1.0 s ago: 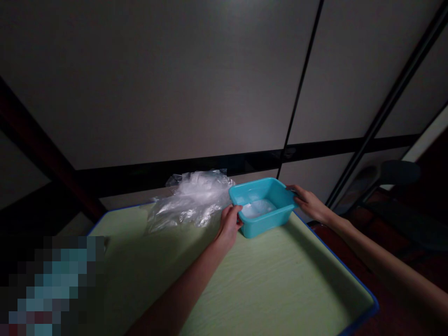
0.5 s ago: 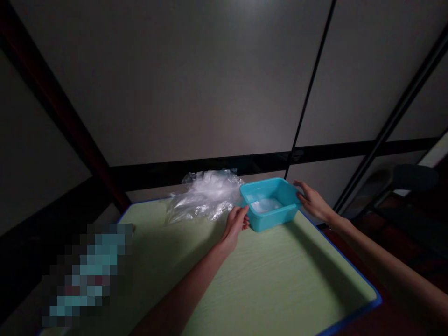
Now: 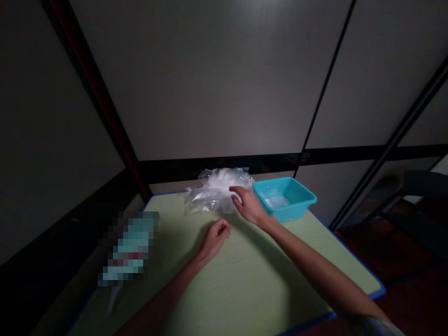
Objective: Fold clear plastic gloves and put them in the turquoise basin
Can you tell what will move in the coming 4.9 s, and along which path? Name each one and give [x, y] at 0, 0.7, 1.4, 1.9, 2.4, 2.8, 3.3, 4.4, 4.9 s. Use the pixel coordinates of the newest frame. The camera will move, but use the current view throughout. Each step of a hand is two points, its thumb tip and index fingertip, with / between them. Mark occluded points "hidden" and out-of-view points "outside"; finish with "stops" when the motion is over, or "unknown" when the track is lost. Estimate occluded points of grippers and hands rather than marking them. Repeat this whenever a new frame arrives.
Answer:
clear plastic glove: hidden hidden hidden [211, 206] [230, 254] [227, 271] [228, 274] [231, 267] [232, 265]
left hand: [232, 227]/[228, 232] [223, 233]/[221, 239] [219, 231]/[217, 236] [200, 225]/[196, 220] unknown
right hand: [236, 194]/[230, 188] [220, 205]/[216, 204] [220, 200]/[216, 200] [216, 205]/[214, 212] [240, 215]/[239, 219] [243, 212]/[236, 219] [243, 237]/[235, 220] [248, 223]/[245, 241] [250, 220]/[246, 217]

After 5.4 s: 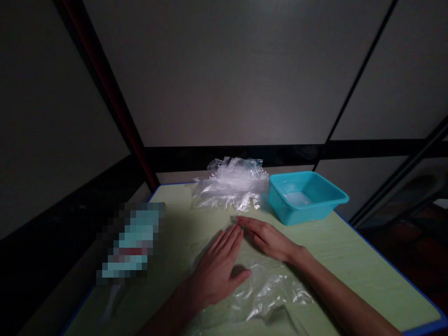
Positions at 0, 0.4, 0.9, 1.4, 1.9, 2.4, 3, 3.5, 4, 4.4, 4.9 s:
left hand: [246, 273]/[245, 234] [244, 256]/[237, 229] [234, 261]/[228, 234] [220, 270]/[215, 240] [214, 270]/[212, 239] [213, 272]/[207, 238] [251, 248]/[239, 224] [239, 253]/[229, 228] [219, 260]/[211, 233] stops
right hand: [251, 234]/[235, 221] [241, 244]/[232, 222] unknown

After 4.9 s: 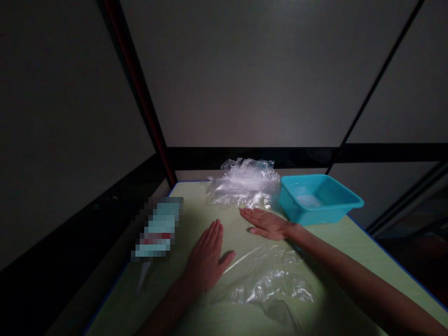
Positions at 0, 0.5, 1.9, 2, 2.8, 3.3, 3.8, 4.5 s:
clear plastic glove: [255, 267] [252, 266] [253, 256] [252, 256] [243, 255] [244, 252] stops
left hand: [232, 254]/[223, 229] [219, 257]/[209, 232] [243, 239]/[237, 220] [237, 240]/[233, 221] [226, 244]/[223, 223] [226, 244]/[223, 224] [227, 243]/[221, 221] [279, 244]/[269, 223]

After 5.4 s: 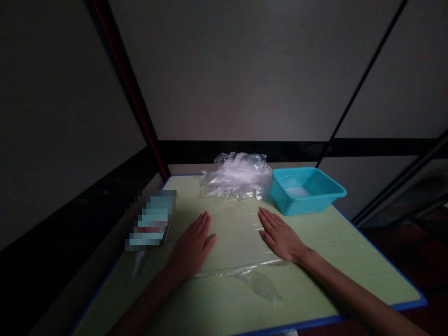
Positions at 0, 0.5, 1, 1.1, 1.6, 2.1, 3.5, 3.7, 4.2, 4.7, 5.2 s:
left hand: [215, 238]/[212, 220] [252, 232]/[245, 210] [249, 239]/[243, 220] [241, 239]/[237, 220] [238, 238]/[232, 218] [224, 242]/[219, 220] [224, 243]/[218, 219] [224, 243]/[217, 219] [217, 231]/[210, 211] [271, 250]/[257, 227] [222, 250]/[215, 228]

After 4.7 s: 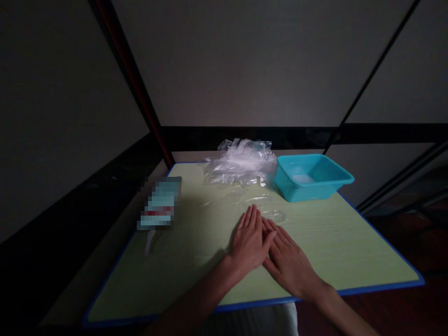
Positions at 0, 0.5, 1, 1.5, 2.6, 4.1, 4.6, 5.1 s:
left hand: [274, 233]/[260, 212] [227, 232]/[219, 212] [230, 228]/[221, 206] [260, 229]/[249, 209] [229, 233]/[221, 213] [215, 236]/[208, 217] [249, 212]/[240, 195] [222, 218]/[217, 202]
right hand: [261, 255]/[258, 227] [259, 255]/[259, 224] [259, 255]/[259, 225] [259, 256]/[258, 227] [283, 269]/[282, 235] [241, 209]/[236, 192] [241, 209]/[235, 193] unknown

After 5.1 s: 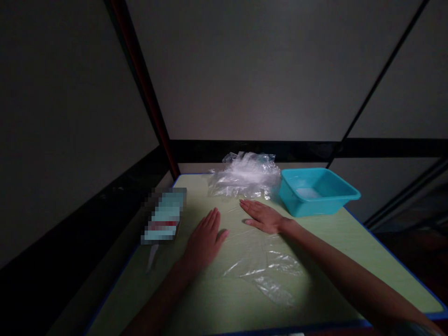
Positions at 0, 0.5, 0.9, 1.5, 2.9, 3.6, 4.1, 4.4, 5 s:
left hand: [226, 232]/[221, 215] [214, 235]/[208, 218] [213, 234]/[208, 215] [198, 223]/[199, 211] [206, 232]/[210, 224] [209, 232]/[213, 223] [248, 223]/[245, 208] [239, 224]/[235, 211] [213, 232]/[210, 216]

